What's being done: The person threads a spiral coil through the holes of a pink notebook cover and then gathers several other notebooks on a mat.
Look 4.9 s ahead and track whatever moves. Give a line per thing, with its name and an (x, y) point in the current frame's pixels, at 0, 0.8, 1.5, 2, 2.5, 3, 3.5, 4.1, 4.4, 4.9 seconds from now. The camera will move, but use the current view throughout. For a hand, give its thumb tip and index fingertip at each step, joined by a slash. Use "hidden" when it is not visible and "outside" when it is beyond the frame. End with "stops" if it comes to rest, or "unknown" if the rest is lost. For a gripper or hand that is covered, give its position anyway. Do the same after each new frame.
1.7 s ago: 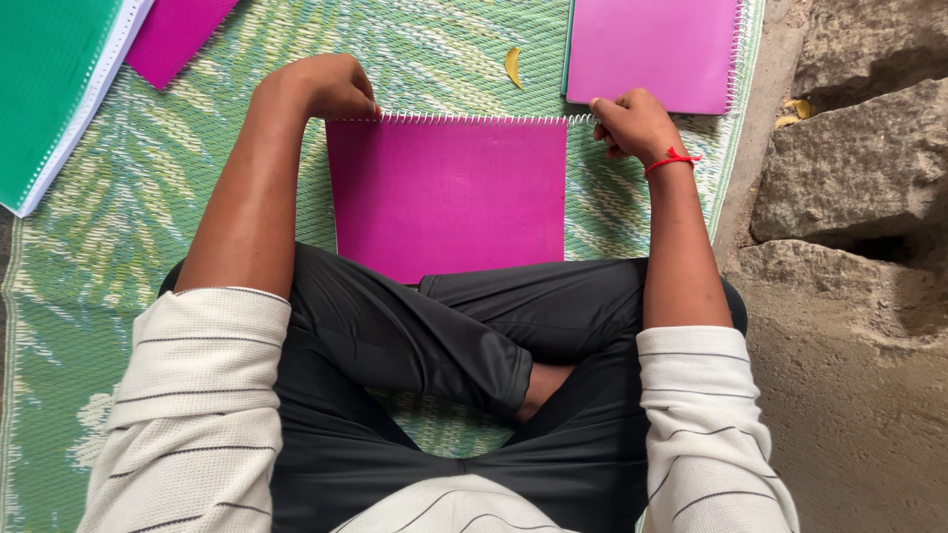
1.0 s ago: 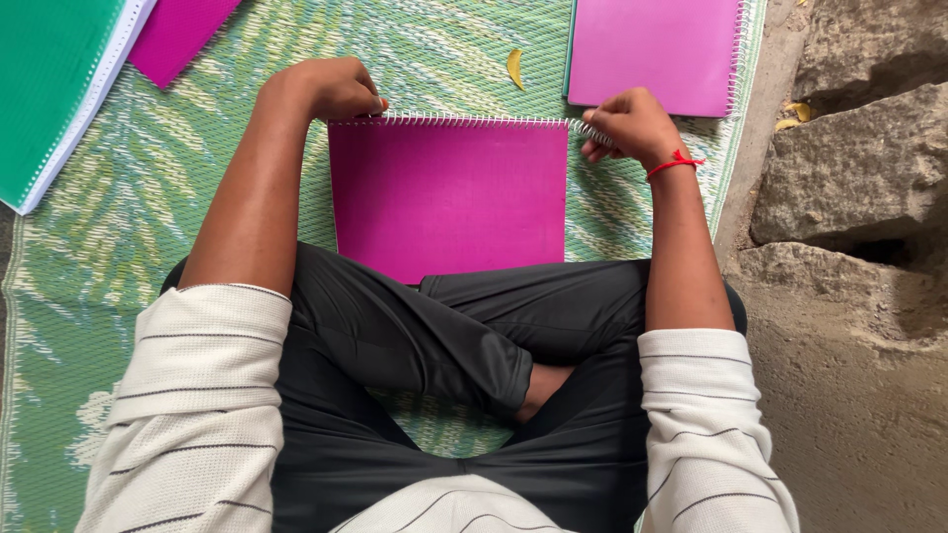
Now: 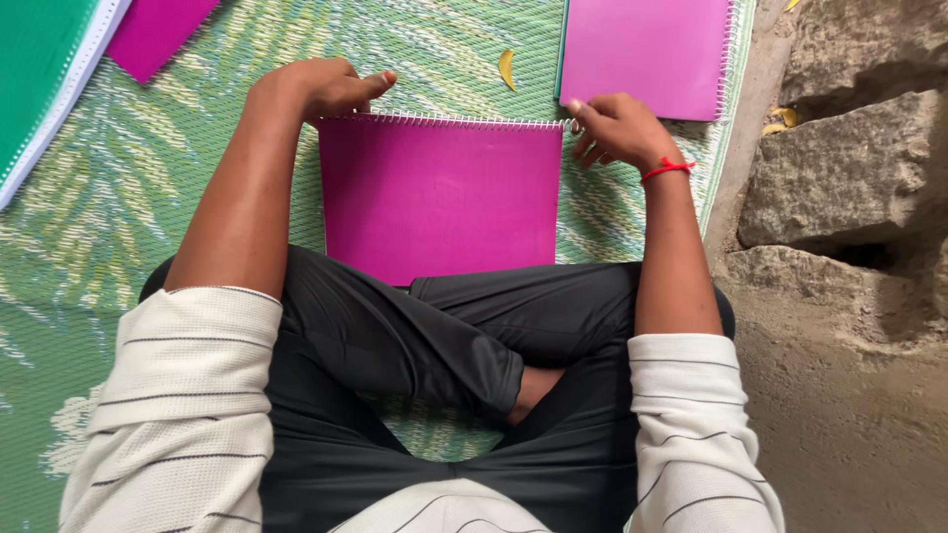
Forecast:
left hand: (392, 79)/(354, 105) (372, 115)/(376, 108) (380, 124)/(377, 112) (395, 116)/(381, 113) (369, 131)/(385, 117) (385, 138)/(387, 124) (365, 126)/(391, 113) (378, 130)/(374, 121) (369, 136)/(379, 119) (368, 138)/(386, 114)
right hand: (572, 108)/(577, 133) (573, 109)/(577, 128) (550, 132)/(560, 112) (577, 144)/(561, 140) (575, 133)/(581, 154) (571, 132)/(577, 160) (572, 154)/(572, 133) (560, 149)/(567, 134) (568, 144)/(579, 156) (454, 196)/(462, 166)

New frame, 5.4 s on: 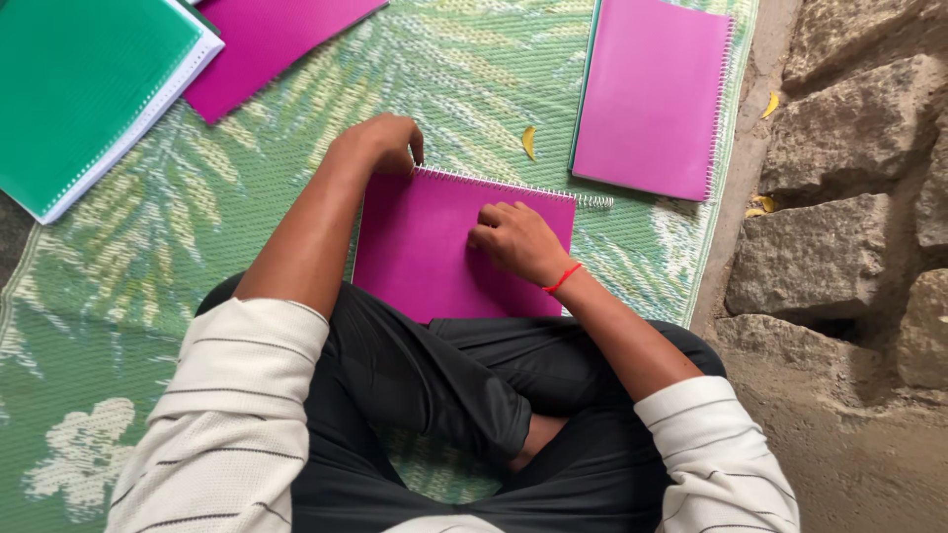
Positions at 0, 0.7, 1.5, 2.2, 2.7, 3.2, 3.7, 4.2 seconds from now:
left hand: (403, 180)/(420, 162) (405, 174)/(419, 163) (418, 184)/(411, 168) (422, 182)/(405, 168) (411, 175)/(404, 165) (412, 171)/(398, 165) (426, 143)/(388, 159) (407, 163)/(395, 160)
right hand: (484, 242)/(476, 241) (564, 161)/(564, 153) (563, 201)/(549, 193) (563, 201)/(548, 193) (562, 201)/(546, 195) (557, 203)/(533, 189) (544, 197)/(533, 184) (537, 191)/(534, 186)

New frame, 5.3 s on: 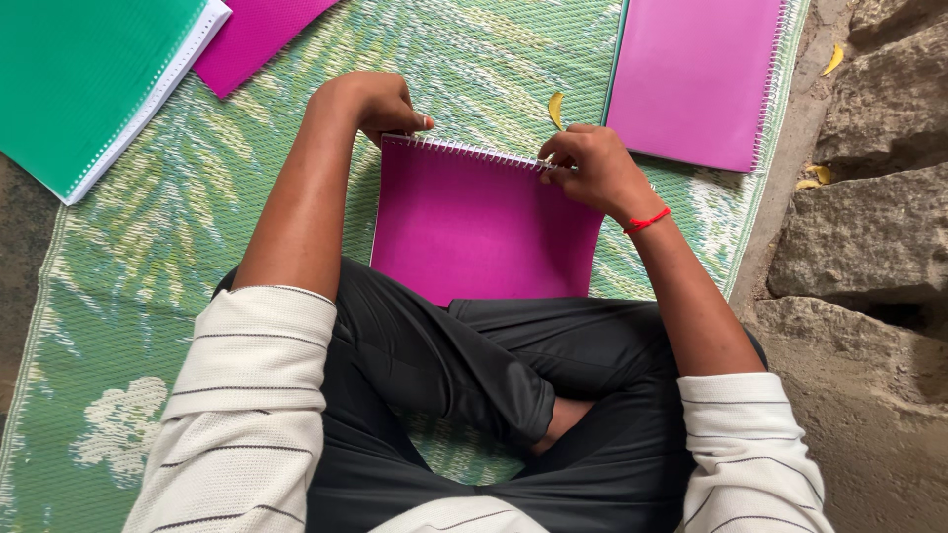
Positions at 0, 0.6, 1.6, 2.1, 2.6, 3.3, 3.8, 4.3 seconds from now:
left hand: (432, 127)/(398, 133) (435, 122)/(395, 135) (438, 124)/(405, 130) (401, 133)/(398, 130) (404, 135)/(403, 133) (440, 95)/(407, 121) (429, 143)/(406, 141) (437, 123)/(407, 124)
right hand: (544, 177)/(544, 159) (547, 167)/(539, 156) (536, 166)/(536, 162) (539, 165)/(537, 161) (540, 163)/(539, 159) (542, 164)/(540, 160) (539, 162)/(542, 158) (537, 154)/(549, 162)

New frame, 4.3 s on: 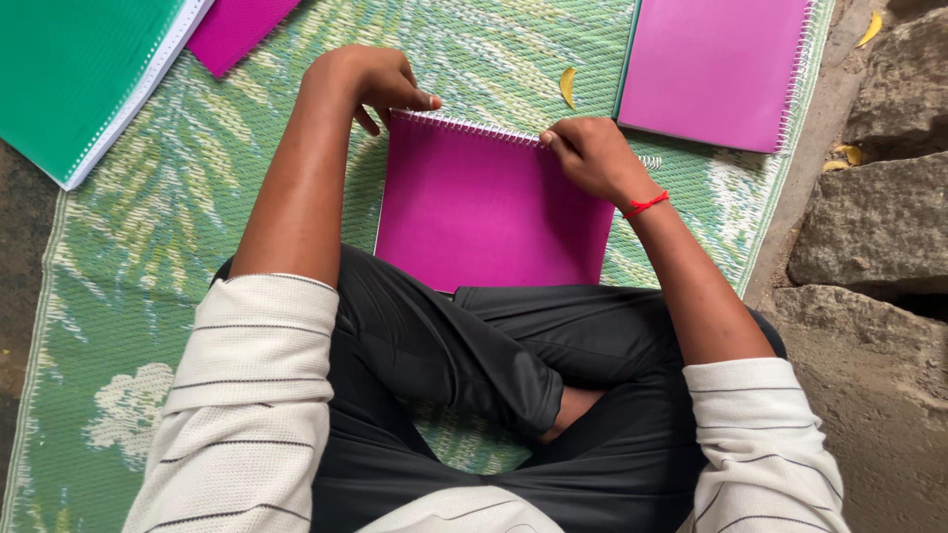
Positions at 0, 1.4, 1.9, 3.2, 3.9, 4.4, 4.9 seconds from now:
left hand: (438, 104)/(407, 106) (439, 105)/(402, 105) (397, 112)/(403, 114) (440, 110)/(402, 110) (429, 103)/(402, 102) (414, 111)/(398, 107) (395, 115)/(393, 106)
right hand: (542, 136)/(555, 144) (545, 140)/(547, 138) (546, 140)/(548, 141) (544, 140)/(546, 143) (528, 145)/(532, 128) stops

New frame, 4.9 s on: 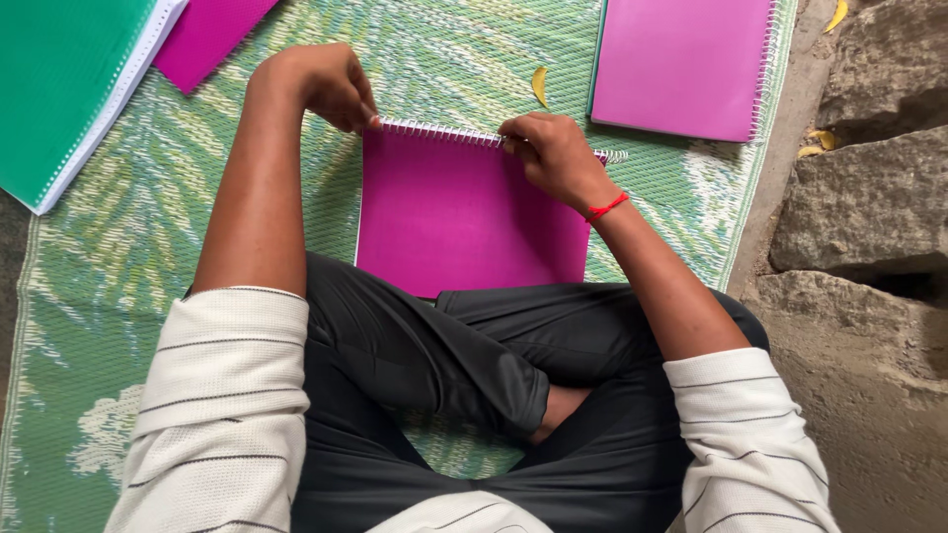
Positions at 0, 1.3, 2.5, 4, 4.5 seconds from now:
left hand: (370, 125)/(368, 116) (381, 125)/(380, 120) (376, 111)/(368, 123) (389, 104)/(365, 119) (393, 101)/(369, 117)

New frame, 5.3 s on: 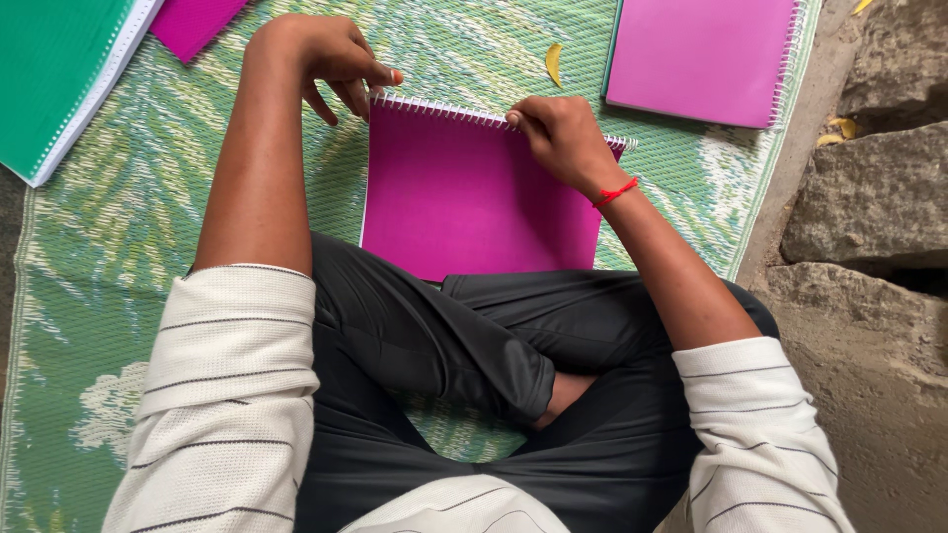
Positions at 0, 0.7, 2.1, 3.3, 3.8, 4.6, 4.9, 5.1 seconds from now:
left hand: (399, 77)/(374, 93) (399, 77)/(374, 95) (403, 81)/(378, 92) (410, 115)/(422, 104) (446, 133)/(442, 108) (445, 118)/(448, 107) (437, 116)/(447, 106) (440, 133)/(443, 105)
right hand: (510, 115)/(513, 116) (499, 131)/(507, 117) (496, 136)/(497, 111) (544, 116)/(553, 111) (576, 117)/(577, 117) (555, 135)/(557, 127) (548, 139)/(554, 122) (545, 143)/(552, 121)

